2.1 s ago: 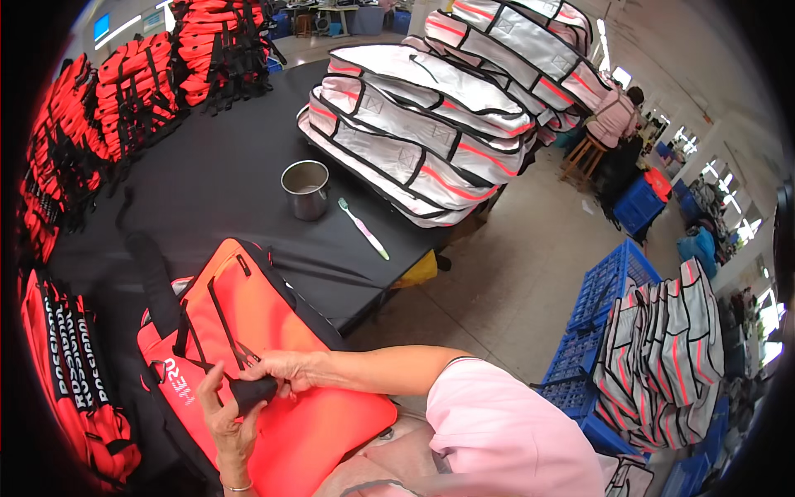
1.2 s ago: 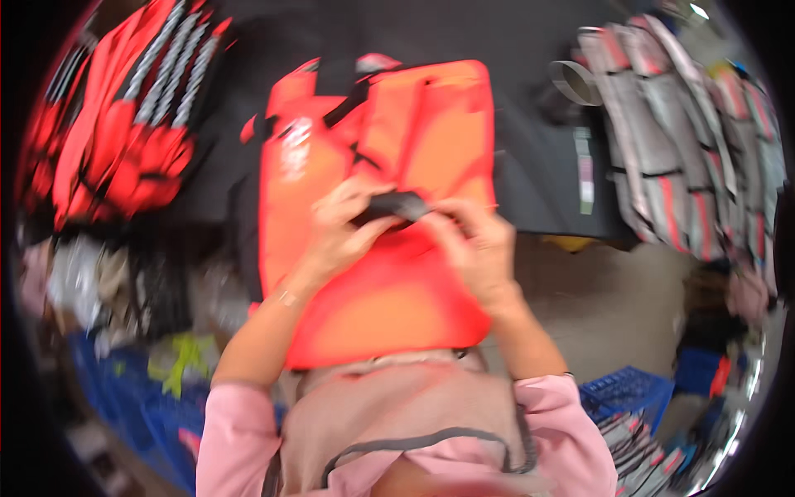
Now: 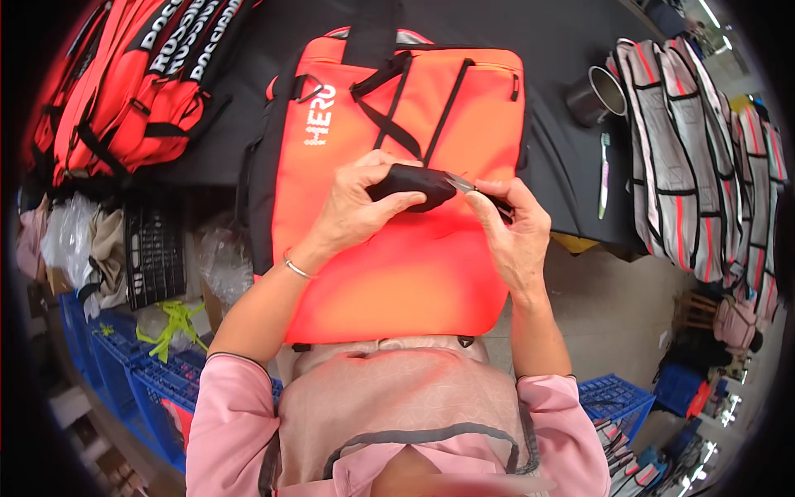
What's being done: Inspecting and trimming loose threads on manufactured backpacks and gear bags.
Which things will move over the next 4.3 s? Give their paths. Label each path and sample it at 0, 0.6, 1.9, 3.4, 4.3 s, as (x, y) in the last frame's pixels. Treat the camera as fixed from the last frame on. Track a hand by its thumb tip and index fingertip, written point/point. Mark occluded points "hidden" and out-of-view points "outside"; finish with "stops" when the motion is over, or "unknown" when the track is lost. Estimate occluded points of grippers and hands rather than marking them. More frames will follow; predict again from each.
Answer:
neon orange HERO backpack: (397, 193) (386, 183) (376, 210) (376, 198) (381, 207)
black thread snips: (478, 193) (460, 199) (411, 249) (432, 213) (430, 280)
left hand: (417, 198)/(418, 180) (414, 209)/(415, 187) (322, 287)/(333, 292) (352, 264)/(346, 270) (365, 263)/(351, 270)
right hand: (470, 195)/(478, 188) (452, 200)/(462, 196) (389, 266)/(398, 260) (400, 220)/(416, 230) (431, 291)/(443, 270)

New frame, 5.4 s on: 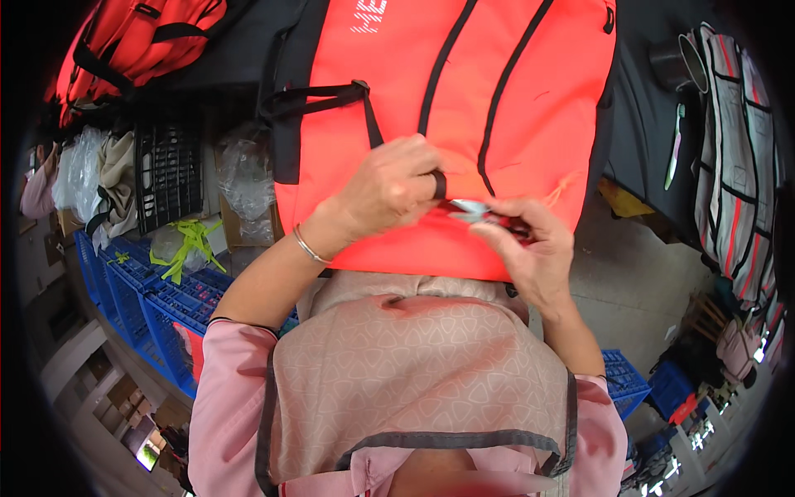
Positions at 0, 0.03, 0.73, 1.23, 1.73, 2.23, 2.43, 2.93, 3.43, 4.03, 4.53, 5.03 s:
black thread snips: (488, 216) (479, 219) (500, 202) (499, 203) (492, 191) (512, 186) (504, 185) (526, 174) (520, 172) (513, 197) (521, 157) (499, 185)
left hand: (429, 186)/(432, 184) (432, 189)/(436, 186) (435, 190)/(455, 180) (434, 192)/(452, 182) (450, 204)/(466, 184) (447, 202)/(459, 184) (449, 198)/(461, 180) (451, 150)/(419, 178) (463, 152)/(426, 179) (460, 143)/(440, 171) (477, 224)/(445, 151) (422, 157)/(451, 127)
right hand: (472, 227)/(486, 205) (462, 235)/(476, 210) (499, 214)/(516, 197) (495, 215)/(513, 198) (485, 199)/(494, 185) (496, 195)/(512, 181) (493, 195)/(505, 185) (515, 180)/(532, 168) (510, 177)/(529, 170) (478, 200)/(521, 168) (495, 154)/(510, 143) (473, 179)/(492, 161)

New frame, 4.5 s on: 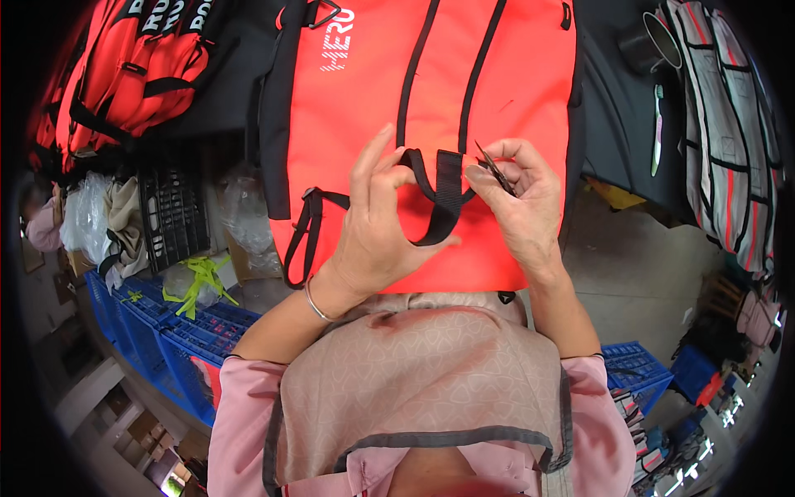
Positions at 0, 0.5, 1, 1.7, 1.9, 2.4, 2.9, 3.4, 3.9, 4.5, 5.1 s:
neon orange HERO backpack: (425, 130) (425, 138) (424, 137) (424, 135) (424, 135) (419, 137) (415, 143) (413, 146) (411, 146) (409, 147) (406, 151)
black thread snips: (496, 170) (478, 200) (476, 192) (438, 223) (452, 209) (466, 252) (491, 216) (464, 225) (451, 223) (438, 222) (463, 224)
left hand: (460, 240)/(420, 176) (402, 184)/(424, 151) (425, 183)/(436, 168) (413, 183)/(409, 169) (421, 215)/(420, 195) (416, 221)/(410, 208) (404, 219)/(393, 211) (406, 218)/(393, 210) (404, 219)/(395, 212) (397, 225)/(389, 212) (393, 232)/(381, 210)
right hand: (470, 171)/(484, 158) (452, 198)/(468, 178) (441, 199)/(467, 171) (456, 200)/(452, 184) (463, 194)/(460, 184) (468, 239)/(461, 231) (475, 250)/(493, 203) (474, 239)/(481, 213) (462, 237)/(471, 216) (454, 235)/(463, 216) (461, 236)/(467, 220)

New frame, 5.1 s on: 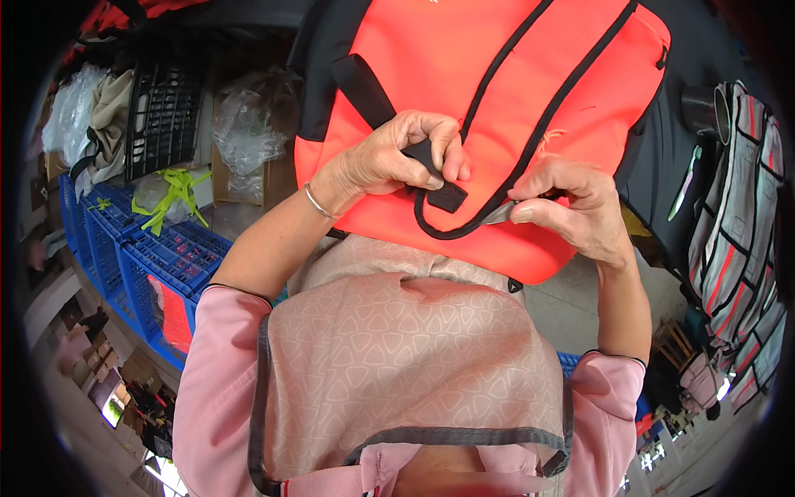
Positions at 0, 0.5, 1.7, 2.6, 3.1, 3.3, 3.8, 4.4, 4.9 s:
neon orange HERO backpack: (476, 109) (485, 105) (487, 105) (488, 104) (480, 104) (488, 101) (479, 72) (469, 72) (473, 67)
black thread snips: (515, 206) (521, 210) (528, 210) (587, 207) (516, 123) (518, 125) (562, 66) (549, 88) (548, 85)
left hand: (433, 191)/(427, 162) (465, 188)/(451, 176) (464, 192)/(465, 178) (449, 228)/(467, 210) (449, 214)/(418, 196) (472, 224)/(474, 197) outside outside outside
right hand: (512, 217)/(519, 203) (517, 226)/(540, 213) (523, 218)/(544, 215) (568, 209)/(588, 190) (507, 128)/(540, 75) (505, 125)/(545, 77) (539, 66)/(544, 46) (550, 87)/(554, 74) (542, 82)/(550, 72)

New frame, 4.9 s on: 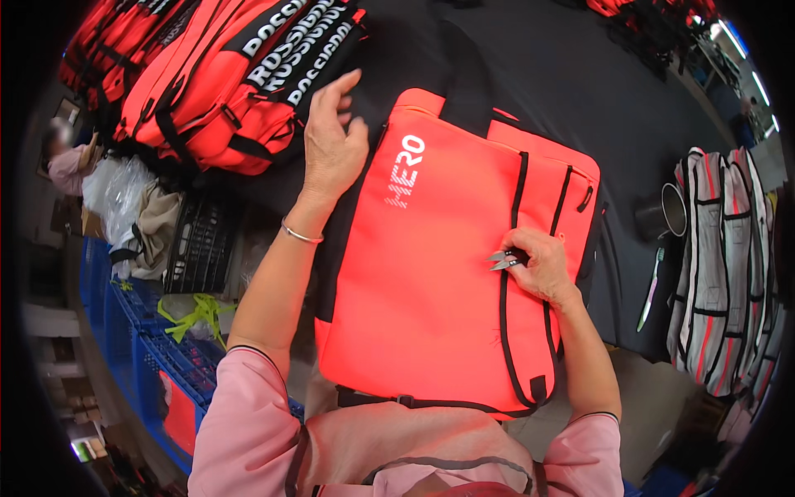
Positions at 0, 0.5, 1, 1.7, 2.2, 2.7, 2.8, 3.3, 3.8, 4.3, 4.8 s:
neon orange HERO backpack: (450, 255) (464, 255) (465, 259) (461, 259) (451, 272) (454, 273) (456, 276) (468, 272) (470, 273) (469, 275) (456, 286)
black thread snips: (509, 258) (503, 263) (502, 266) (539, 78) (557, 239) (537, 263) (521, 271) (531, 311) (519, 316) (517, 317) (554, 324)
left hand: (358, 116)/(357, 80) (460, 134)/(444, 93) (445, 159)/(437, 152) (461, 162)/(446, 171) (471, 96)/(480, 102) (491, 311)/(497, 285) (489, 323)/(504, 303) (480, 297)/(490, 282) (471, 303)/(485, 292) (470, 306)/(487, 295) (383, 325)/(409, 305)
right hand: (505, 257)/(510, 247) (502, 262)/(506, 253) (501, 263)/(505, 255) (523, 73)/(529, 82) (521, 223)/(531, 217) (508, 263)/(515, 268) (500, 283)/(502, 289) (529, 314)/(535, 305) (512, 313)/(522, 312) (516, 316)/(524, 316) (536, 313)/(547, 298)

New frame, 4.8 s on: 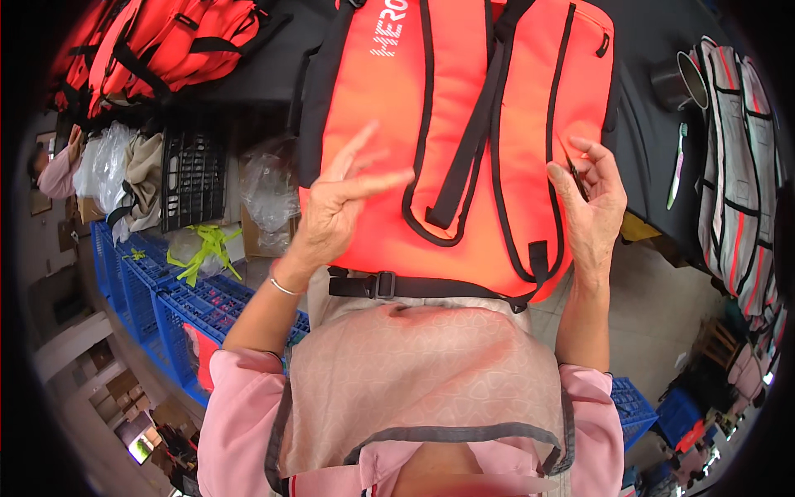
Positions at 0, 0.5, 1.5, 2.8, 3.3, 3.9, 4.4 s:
black thread snips: (576, 176) (517, 259) (535, 146) (512, 220) (508, 218) (518, 198) (540, 188)
left hand: (374, 185)/(402, 157) (446, 137)/(448, 150) (465, 212)/(470, 185) (449, 202)/(442, 201) (450, 199)/(442, 198) (472, 210)/(473, 185) (474, 207)/(475, 187)
right hand: (553, 162)/(564, 145) (521, 271)/(524, 250) (506, 148)/(514, 159) (511, 233)/(530, 217) (509, 229)/(525, 216) (516, 201)/(516, 192) (529, 193)/(538, 185)

